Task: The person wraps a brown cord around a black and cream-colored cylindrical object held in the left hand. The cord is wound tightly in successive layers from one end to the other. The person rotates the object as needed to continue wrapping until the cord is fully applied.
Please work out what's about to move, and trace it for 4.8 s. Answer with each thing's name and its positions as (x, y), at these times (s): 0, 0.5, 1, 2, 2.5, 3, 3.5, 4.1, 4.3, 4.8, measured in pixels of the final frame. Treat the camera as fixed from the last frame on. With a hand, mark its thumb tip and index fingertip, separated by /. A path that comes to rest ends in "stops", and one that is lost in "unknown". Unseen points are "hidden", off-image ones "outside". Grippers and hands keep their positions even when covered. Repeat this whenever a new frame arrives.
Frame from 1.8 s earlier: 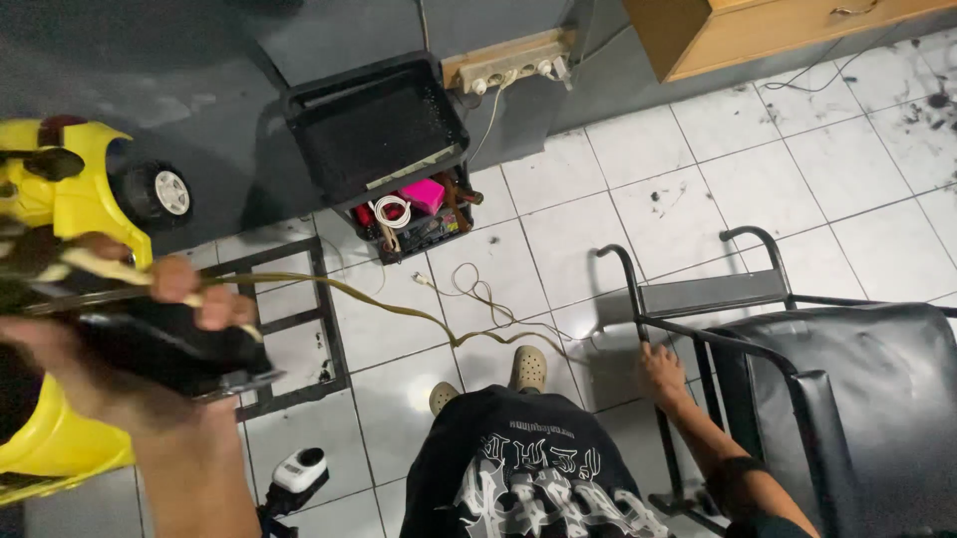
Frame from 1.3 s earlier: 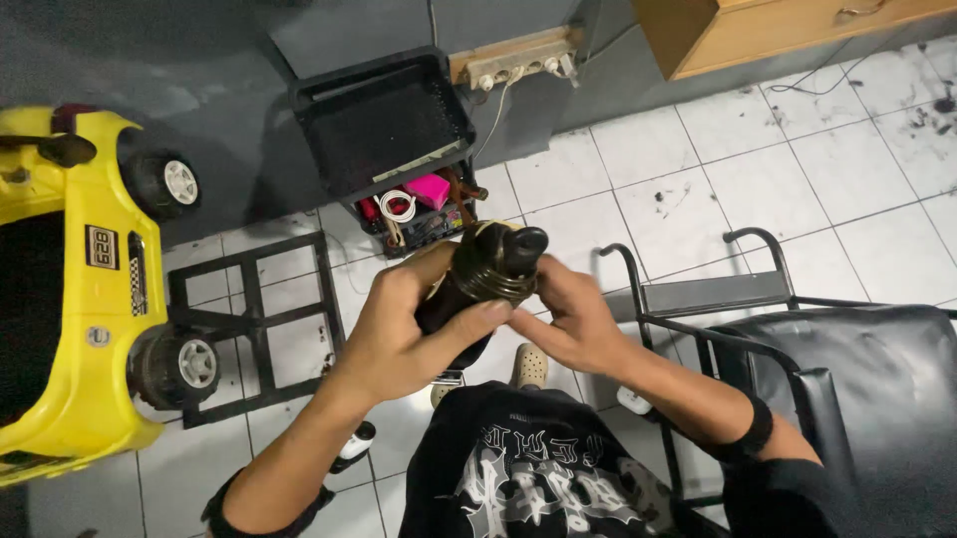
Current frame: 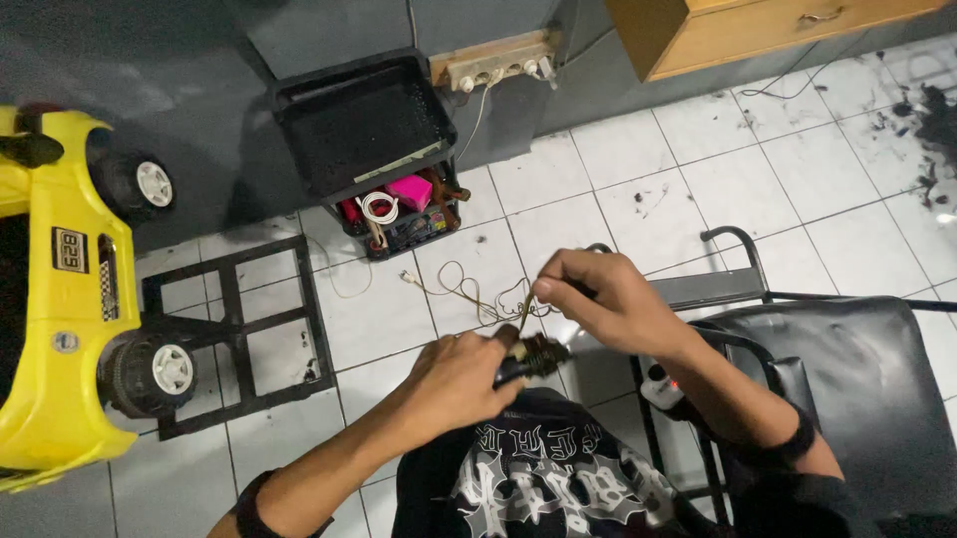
black and cream hair clipper: (516, 360) (462, 265) (467, 305) (524, 360) (476, 282) (479, 272) (482, 317) (512, 343) (550, 408) (500, 301)
brown cord: (526, 311) (497, 321) (502, 318) (516, 305) (510, 317) (508, 323) (540, 307) (537, 321) (546, 346) (533, 315)
left hand: (516, 396)/(512, 340) (455, 292)/(442, 238) (484, 324)/(465, 319) (517, 395)/(505, 345) (474, 311)/(454, 261) (484, 299)/(462, 263) (491, 332)/(497, 295) (492, 335)/(530, 318) (531, 428)/(542, 387) (496, 330)/(486, 276)
right hand: (541, 286)/(543, 299) (542, 373)/(532, 398) (546, 342)/(544, 363) (543, 280)/(537, 307) (560, 354)/(550, 373) (549, 376)/(537, 381) (585, 328)/(572, 339) (563, 333)/(568, 342) (551, 349)/(561, 327) (561, 346)/(553, 320)

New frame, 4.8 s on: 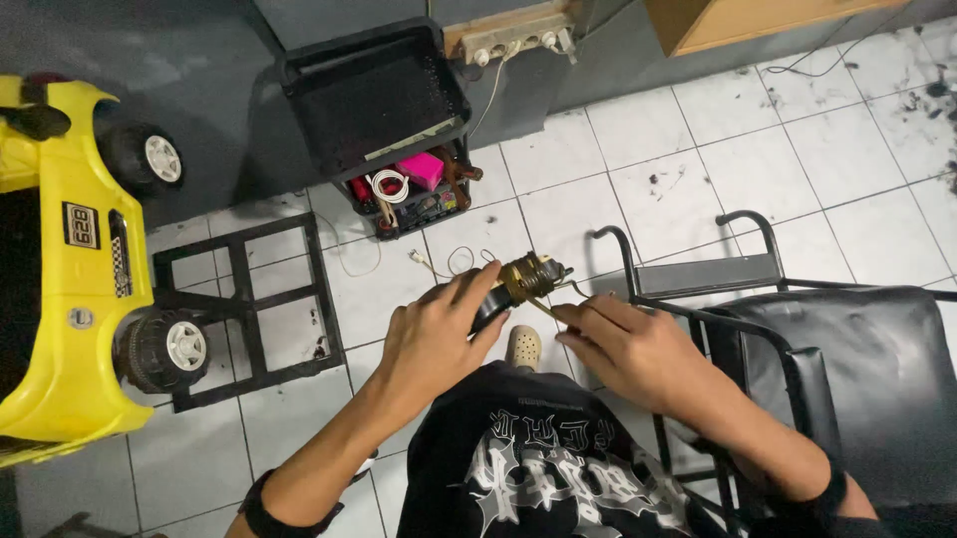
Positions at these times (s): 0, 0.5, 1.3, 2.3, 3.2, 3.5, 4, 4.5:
black and cream hair clipper: (505, 291) (488, 287) (463, 303) (510, 349) (460, 240) (344, 201) (331, 237) (369, 309)
brown cord: (540, 306) (523, 310) (531, 319) (537, 326) (497, 281) (478, 269) (457, 256) (440, 279)
left hand: (501, 321)/(491, 266) (494, 312)/(483, 266) (457, 309)/(457, 280) (494, 340)/(504, 325) (463, 282)/(428, 211) (378, 225)/(328, 184) (350, 265)/(325, 233) (349, 345)/(356, 297)
right hand: (569, 338)/(561, 312) (547, 328)/(540, 336) (586, 349)/(598, 363) (563, 340)/(559, 345) (538, 339)/(529, 320) (567, 319)/(560, 335) (542, 266)/(537, 257) (470, 240)/(484, 247)

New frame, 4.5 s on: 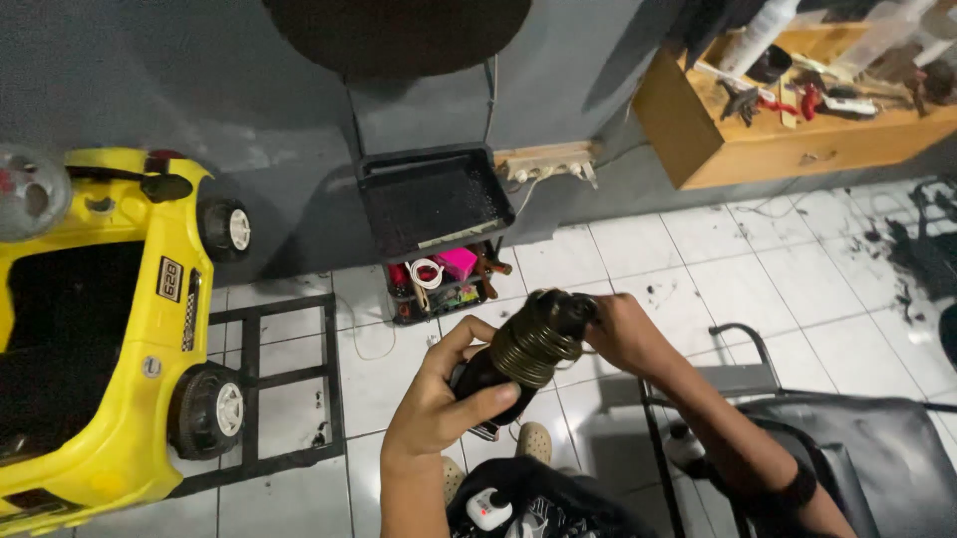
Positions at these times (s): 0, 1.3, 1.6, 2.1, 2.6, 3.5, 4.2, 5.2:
black and cream hair clipper: (520, 356) (522, 288) (527, 289) (559, 317) (656, 428) (565, 281) (566, 316) (679, 454)
brown cord: (531, 344) (564, 354) (564, 368) (585, 350) (645, 368) (592, 355) (597, 355) (652, 467)
left hand: (507, 386)/(504, 346) (508, 320)/(494, 266) (519, 326)/(503, 272) (559, 349)/(553, 315) (635, 457)/(654, 401) (575, 315)/(554, 279) (546, 333)/(569, 296) (649, 492)/(663, 420)
right hand: (563, 311)/(572, 319) (627, 423)/(610, 440) (628, 446)/(611, 462) (638, 364)/(639, 387) (657, 323)/(654, 344) (645, 407)/(635, 420) (653, 365)/(635, 379) (611, 387)/(614, 378)

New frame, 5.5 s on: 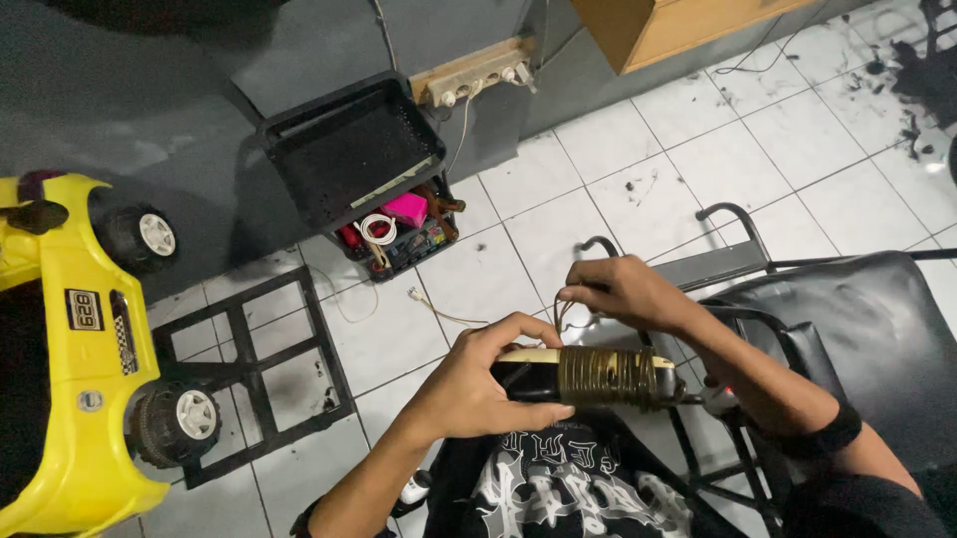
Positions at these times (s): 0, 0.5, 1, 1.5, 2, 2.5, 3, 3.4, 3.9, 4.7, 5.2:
black and cream hair clipper: (580, 377) (544, 320) (498, 277) (498, 278) (529, 321) (578, 400) (488, 303) (476, 281) (500, 285) (558, 371) (510, 321)
brown cord: (559, 326) (562, 309) (528, 320) (518, 336) (563, 348) (558, 338) (521, 325) (503, 345) (514, 345) (541, 314) (540, 310)
left hand: (561, 416)/(561, 349) (528, 361)/(524, 299) (486, 314)/(463, 258) (496, 326)/(485, 291) (506, 354)/(537, 322) (535, 430)/(551, 390) (474, 353)/(462, 290) (469, 330)/(449, 281) (493, 341)/(478, 286) (512, 392)/(534, 349) (492, 365)/(487, 322)
right hand: (563, 299)/(572, 295) (586, 330)/(580, 314) (582, 360)/(563, 369) (562, 367)/(553, 378) (580, 349)/(582, 344) (563, 320)/(576, 309) (550, 343)/(556, 334) (540, 394)/(541, 408) (553, 373)/(558, 401) (550, 295)/(558, 299) (561, 323)/(572, 323)

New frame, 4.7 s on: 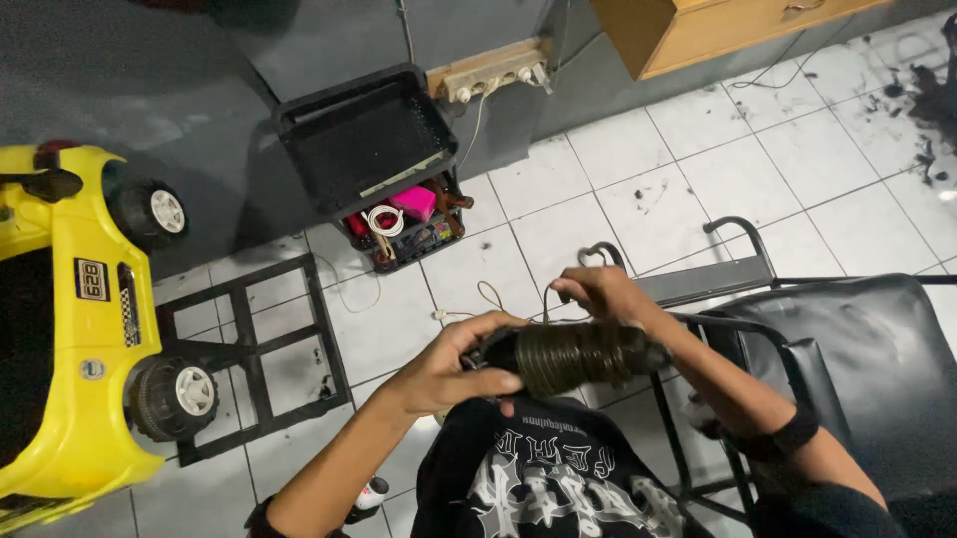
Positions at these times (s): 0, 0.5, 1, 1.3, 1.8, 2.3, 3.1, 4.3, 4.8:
black and cream hair clipper: (561, 359) (515, 309) (481, 259) (465, 246) (440, 246) (513, 308) (517, 391) (539, 312) (668, 365)
brown cord: (546, 306) (546, 298) (513, 311) (495, 324) (530, 311) (534, 295) (486, 350) (573, 393) (659, 424)
left hand: (513, 376)/(537, 336) (494, 352)/(491, 309) (470, 297)/(440, 240) (452, 280)/(438, 230) (417, 287)/(414, 247) (464, 326)/(486, 294) (493, 417)/(490, 364) (527, 360)/(499, 307) (652, 407)/(627, 351)
right hand: (555, 288)/(563, 293) (566, 313)/(577, 313) (558, 362)/(543, 359) (550, 390)/(534, 388) (628, 326)/(648, 353) (593, 280)/(592, 307) (487, 339)/(503, 322) (641, 477)/(619, 484) (727, 496)/(725, 485)

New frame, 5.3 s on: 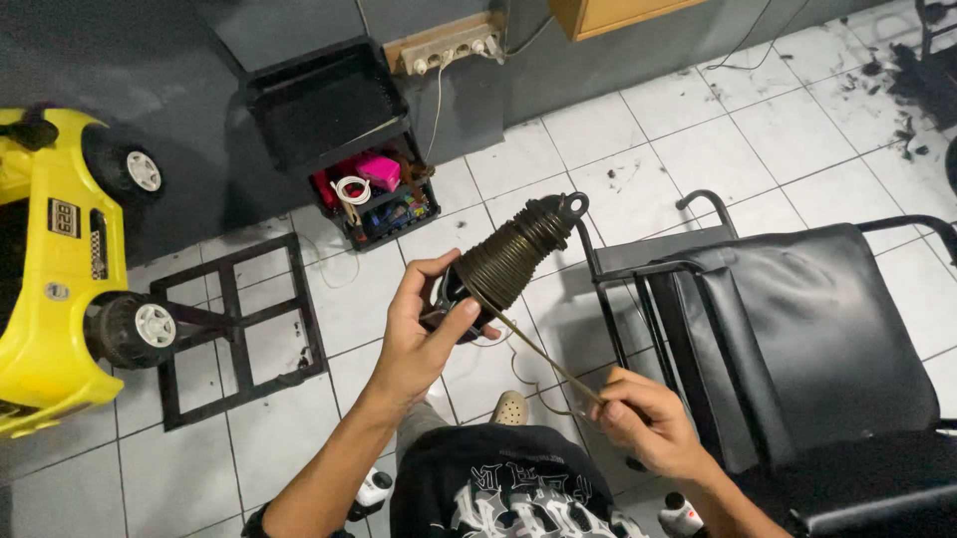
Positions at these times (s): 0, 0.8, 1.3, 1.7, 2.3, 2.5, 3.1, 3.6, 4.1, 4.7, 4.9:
black and cream hair clipper: (502, 265) (586, 397) (563, 343) (531, 322) (514, 303) (517, 288) (577, 405) (526, 393) (540, 347) (512, 292) (517, 304)
brown cord: (544, 354) (589, 323) (609, 319) (587, 347) (533, 358) (520, 366) (574, 365) (539, 390) (547, 373) (533, 351) (530, 367)
left hand: (475, 302)/(464, 258) (542, 399)/(564, 352) (523, 384)/(546, 359) (490, 353)/(505, 329) (489, 350)/(457, 304) (487, 332)/(450, 274) (533, 412)/(551, 352) (520, 435)/(532, 352) (500, 384)/(518, 320) (501, 342)/(479, 272) (512, 361)/(494, 292)
right hand: (610, 409)/(595, 417) (623, 293)/(625, 299) (648, 319)/(643, 329) (628, 392)/(627, 380) (574, 405)/(552, 395) (539, 429)/(517, 433) (609, 345)/(589, 355) (544, 434)/(564, 384) (568, 383)/(584, 368) (571, 390)/(561, 406) (560, 408)/(557, 415)

